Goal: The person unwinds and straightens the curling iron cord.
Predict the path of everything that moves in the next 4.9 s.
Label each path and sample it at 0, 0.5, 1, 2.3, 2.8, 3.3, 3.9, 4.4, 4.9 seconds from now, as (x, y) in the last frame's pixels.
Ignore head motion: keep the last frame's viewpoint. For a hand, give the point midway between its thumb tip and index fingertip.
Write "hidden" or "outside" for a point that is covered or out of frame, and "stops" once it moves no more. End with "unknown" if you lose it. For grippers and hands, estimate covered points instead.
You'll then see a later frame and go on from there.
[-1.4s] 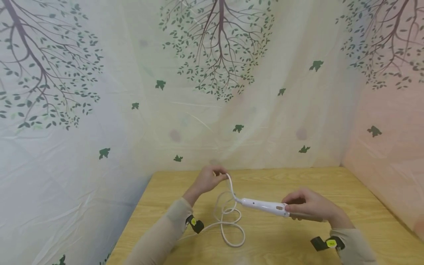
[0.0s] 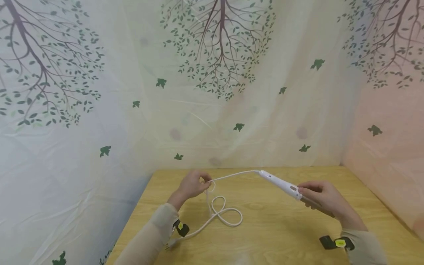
white curling iron: (295, 192) (299, 188) (304, 187) (325, 186) (328, 191) (341, 192) (343, 193) (323, 197) (319, 199)
white power cord with plug: (217, 207) (213, 205) (211, 203) (195, 179) (201, 177) (211, 176) (214, 186) (214, 203) (214, 203)
left hand: (212, 183) (202, 183) (199, 190) (172, 179) (168, 181) (163, 181) (172, 188) (179, 195) (180, 197)
right hand: (300, 188) (304, 185) (306, 185) (328, 185) (333, 190) (345, 191) (347, 195) (328, 199) (325, 199)

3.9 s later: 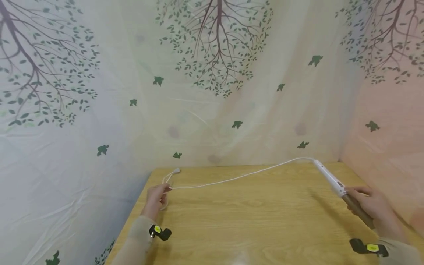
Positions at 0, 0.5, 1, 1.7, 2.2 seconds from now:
white curling iron: (341, 189) (321, 193) (317, 195) (314, 197) hidden
white power cord with plug: (213, 183) (213, 200) (213, 201) (212, 201) hidden
left hand: (171, 186) (178, 193) (179, 195) (180, 197) unknown
right hand: (344, 191) (326, 195) (323, 195) (319, 198) unknown

